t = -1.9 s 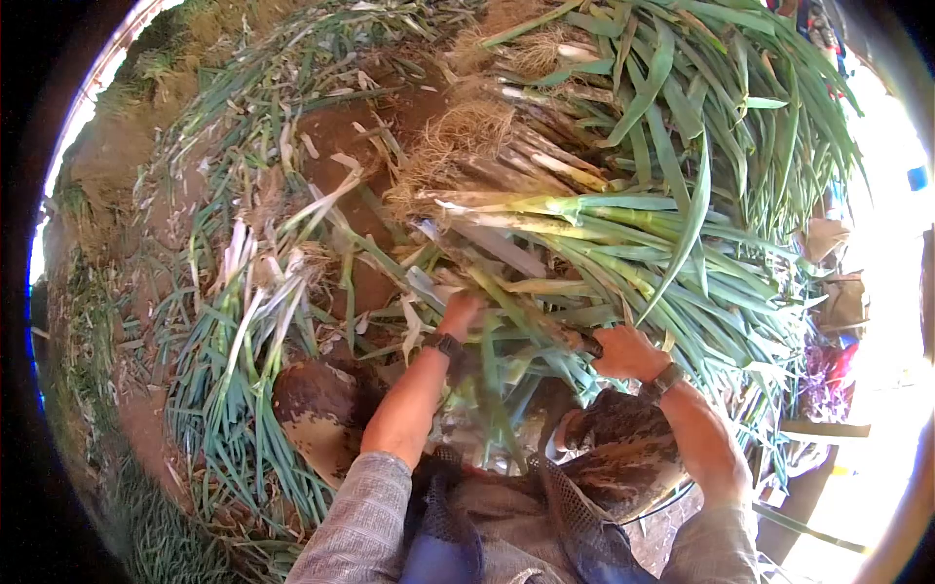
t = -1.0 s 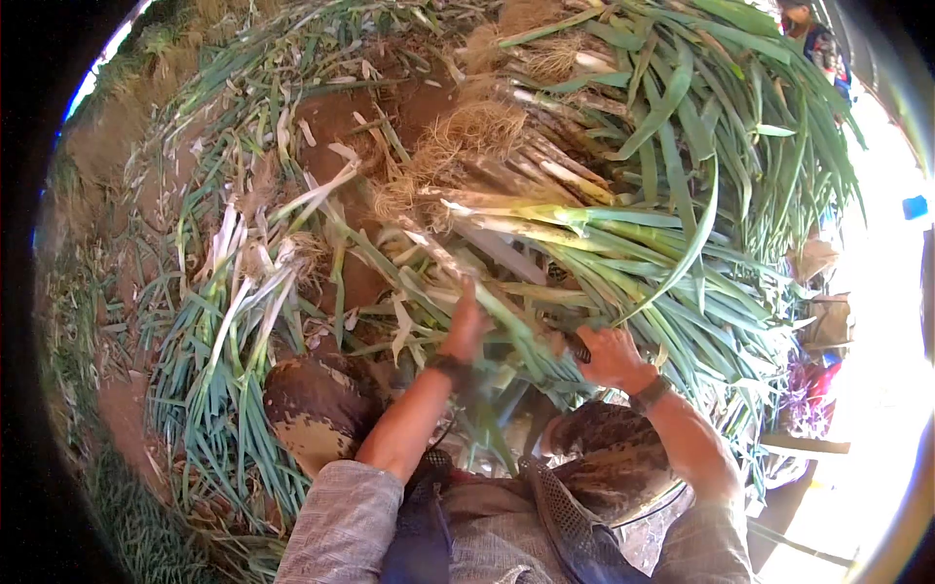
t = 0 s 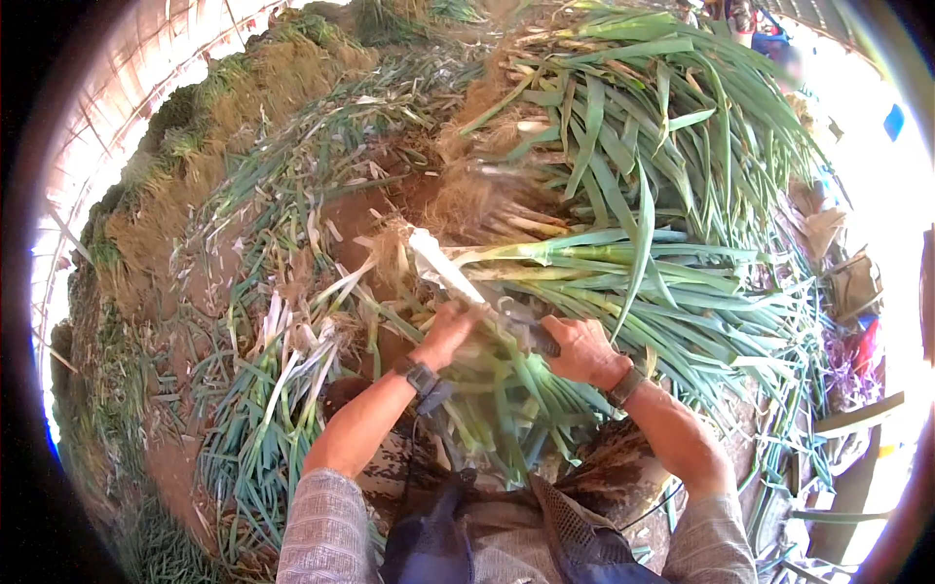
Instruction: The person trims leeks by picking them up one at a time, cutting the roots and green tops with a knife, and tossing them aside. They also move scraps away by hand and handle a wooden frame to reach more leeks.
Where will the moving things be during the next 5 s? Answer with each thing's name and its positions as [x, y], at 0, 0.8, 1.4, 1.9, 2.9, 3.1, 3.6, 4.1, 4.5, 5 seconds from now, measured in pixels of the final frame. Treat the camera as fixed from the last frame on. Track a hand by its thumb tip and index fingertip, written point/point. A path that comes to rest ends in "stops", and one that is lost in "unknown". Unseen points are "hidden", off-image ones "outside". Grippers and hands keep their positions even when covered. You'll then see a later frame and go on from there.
black-handled knife: [523, 327] [519, 326] [502, 320] [513, 319] [533, 366] [531, 355] [557, 312] [606, 318] [640, 316] [660, 307]
leek: [489, 318] [499, 353] [497, 353] [468, 342] [396, 294] [400, 290] [295, 281] [273, 376] [279, 402] hidden
leek: hidden hidden hidden hidden hidden hidden [535, 273] [535, 273] [565, 273] [533, 213]
left hand: [485, 305]/[485, 302] [500, 342]/[497, 342] [497, 344]/[496, 340] [465, 334]/[468, 330] [330, 253]/[354, 252] [337, 250]/[360, 248] [229, 222]/[260, 222] [293, 259]/[297, 262] [503, 272]/[506, 277] [449, 190]/[458, 184]
right hand: [542, 346]/[546, 319] [540, 350]/[537, 323] [521, 345]/[520, 322] [537, 341]/[534, 320] [552, 373]/[545, 348] [544, 365]/[548, 347] [569, 333]/[576, 311] [626, 339]/[629, 324] [657, 346]/[663, 332] [676, 348]/[680, 326]

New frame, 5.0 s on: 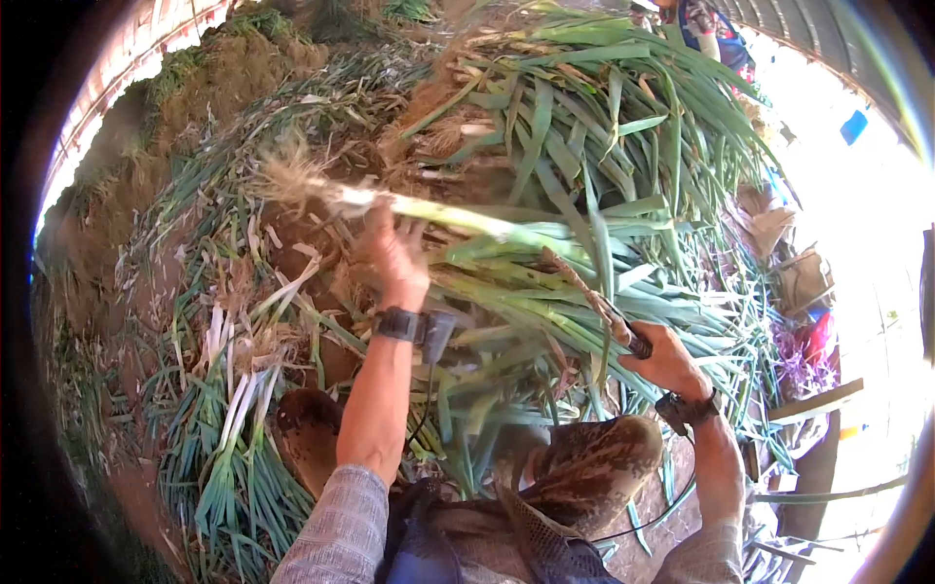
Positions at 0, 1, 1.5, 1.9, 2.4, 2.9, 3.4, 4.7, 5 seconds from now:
black-handled knife: [606, 314] [579, 336] [510, 325] [499, 352] [479, 307] [494, 288] [493, 306] [482, 287] [472, 290]
leek: [475, 223] [324, 258] [407, 280] [403, 294] [430, 270] [447, 278] [447, 292] [436, 295] [438, 298]
left hand: [388, 199]/[397, 192] [148, 155]/[198, 146] [356, 206]/[375, 208] [363, 228]/[384, 235] [400, 224]/[424, 230] [429, 239]/[442, 238] [449, 262]/[444, 264] [436, 258]/[432, 269] [439, 264]/[433, 276]
right hand: [624, 355]/[627, 333] [604, 362]/[604, 348] [536, 351]/[540, 325] [536, 371]/[535, 354] [504, 334]/[511, 311] [512, 321]/[518, 300] [514, 326]/[520, 308] [493, 315]/[507, 294] [486, 314]/[499, 289]

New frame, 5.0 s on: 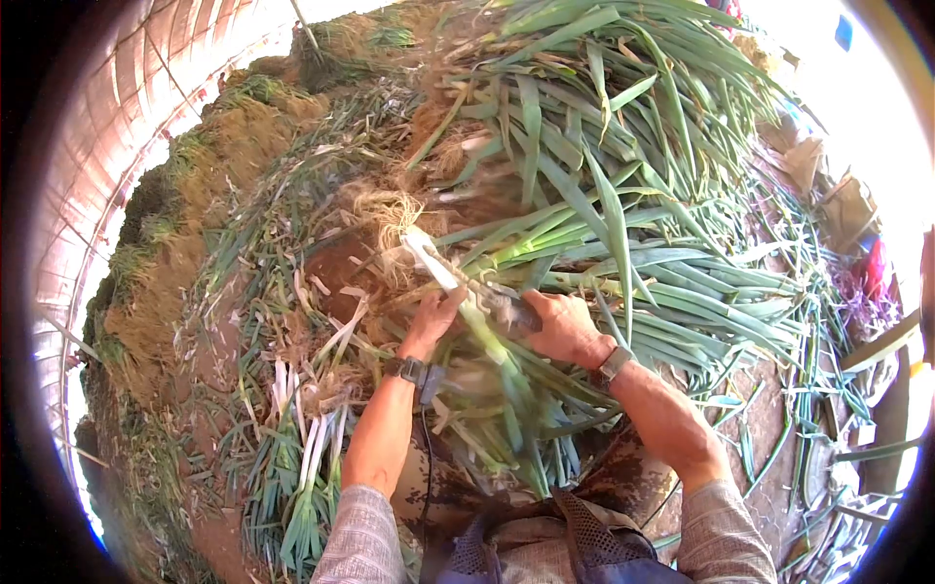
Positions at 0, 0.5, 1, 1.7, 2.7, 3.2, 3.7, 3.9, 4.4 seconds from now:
black-handled knife: [501, 305] [500, 307] [509, 326] [494, 335] [551, 347] [567, 373] [574, 381] [573, 375] [543, 365]
leek: [473, 318] [475, 323] [458, 326] [428, 332] [269, 440] [290, 463] hidden hidden hidden
left hand: [467, 285]/[466, 297] [469, 299]/[467, 298] [437, 286]/[441, 283] [364, 264]/[410, 278] [262, 354]/[255, 360] [494, 350]/[497, 346] [490, 333]/[489, 337] [483, 332]/[494, 334] [476, 341]/[483, 335]
right hand: [518, 327]/[528, 298] [517, 331]/[526, 305] [529, 342]/[531, 316] [518, 351]/[519, 323] [566, 363]/[565, 335] [589, 386]/[590, 368] [600, 385]/[601, 374] [601, 382]/[602, 372] [562, 374]/[561, 354]

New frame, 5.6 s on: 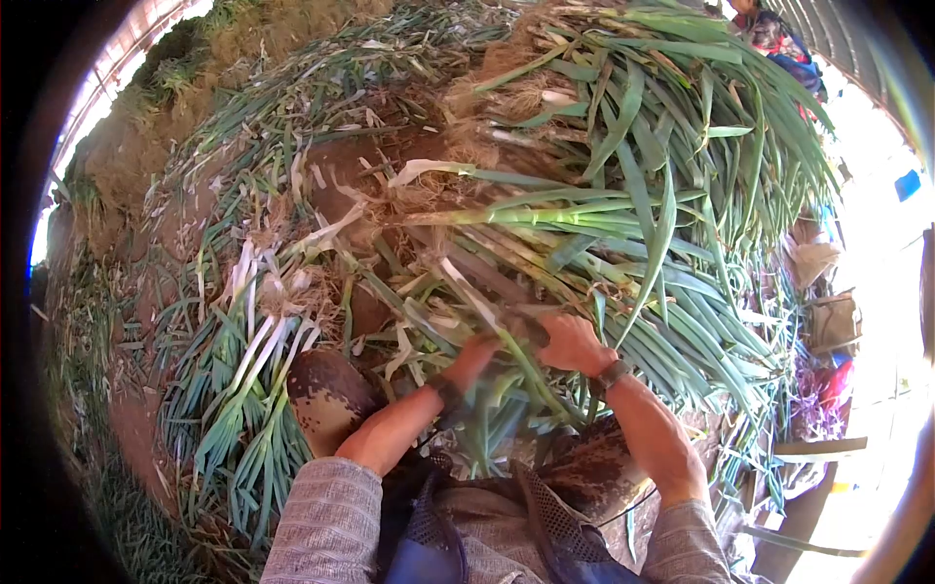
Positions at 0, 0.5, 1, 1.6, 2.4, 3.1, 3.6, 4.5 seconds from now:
black-handled knife: [522, 326] [520, 343] [540, 339] [541, 325] [574, 336] [597, 341] [598, 357] [555, 325]
leek: [508, 342] [477, 358] [395, 352] [206, 277] hidden hidden hidden hidden
pair of leeks: hidden hidden [537, 294] [537, 294] [533, 293] [540, 287] [536, 295] [518, 287]
left hand: [504, 336]/[510, 336] [480, 338]/[487, 342] [394, 333]/[396, 332] [202, 231]/[209, 232] [454, 259]/[465, 264] [458, 243]/[475, 244] [465, 243]/[463, 251] [439, 242]/[445, 256]
right hand: [530, 338]/[530, 308] [536, 357]/[539, 331] [560, 354]/[556, 332] [555, 343]/[559, 316] [591, 352]/[595, 331] [615, 367]/[621, 350] [622, 372]/[623, 360] [572, 341]/[575, 324]

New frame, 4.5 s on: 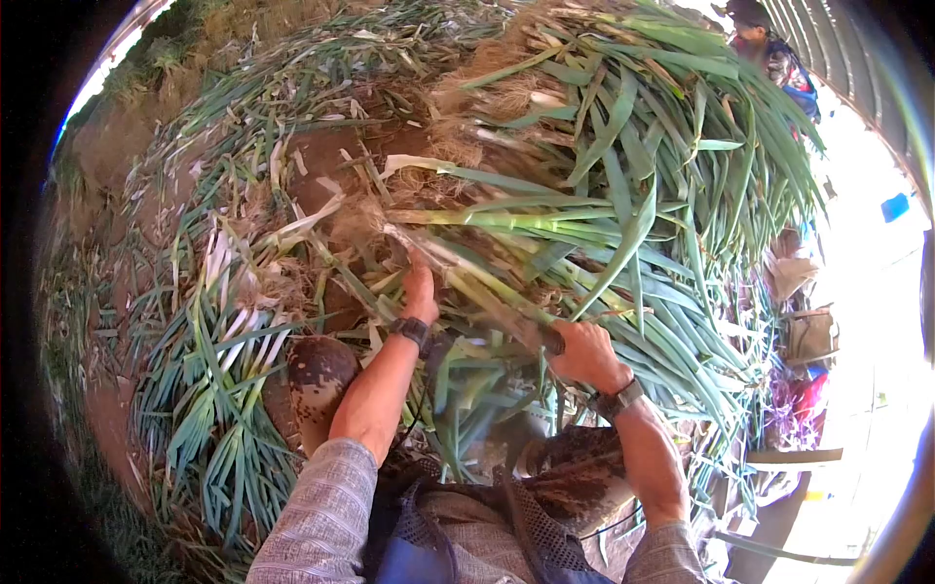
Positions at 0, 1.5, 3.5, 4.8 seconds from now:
black-handled knife: [530, 331] [548, 340] [515, 320] [508, 314]
pair of leeks: [494, 291] [491, 311] [464, 342] [470, 320]
left hand: [415, 240]/[421, 255] [444, 268]/[458, 269] [453, 316]/[449, 294] [453, 256]/[462, 252]
right hand: [547, 349]/[550, 331] [560, 362]/[564, 338] [533, 340]/[538, 314] [522, 337]/[533, 308]

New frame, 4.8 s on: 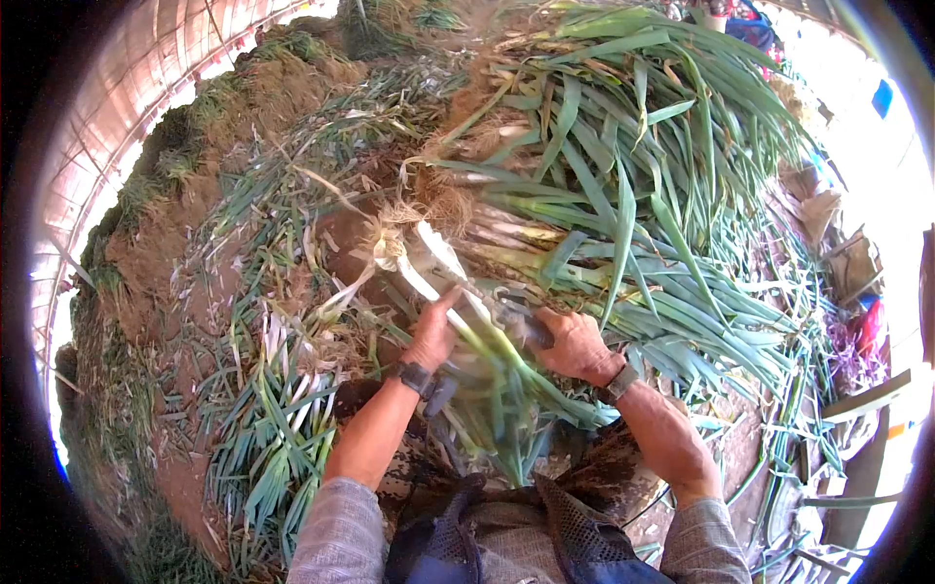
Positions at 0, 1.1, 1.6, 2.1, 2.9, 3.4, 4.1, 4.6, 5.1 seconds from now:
black-handled knife: [514, 321] [507, 309] [502, 320] [529, 357] [594, 289] [633, 312] [598, 322] [531, 328] [539, 314]
pair of leeks: [482, 333] [478, 335] [449, 332] [200, 268] hidden hidden hidden hidden hidden
leek: hidden hidden hidden hidden [505, 266] [540, 270] [466, 287] [402, 293] [282, 191]
left hand: [459, 285]/[468, 280] [448, 287]/[462, 289] [404, 274]/[425, 282] [160, 184]/[170, 199] [450, 260]/[455, 268] [510, 268]/[514, 276] [416, 237]/[422, 239] [351, 236]/[371, 226] [252, 135]/[268, 147]
right hand: [531, 337]/[536, 312] [518, 338]/[523, 311] [526, 344]/[525, 315] [546, 370]/[543, 348] [613, 323]/[613, 304] [652, 330]/[658, 315] [615, 344]/[621, 324] [558, 346]/[554, 321] [560, 339]/[560, 317]

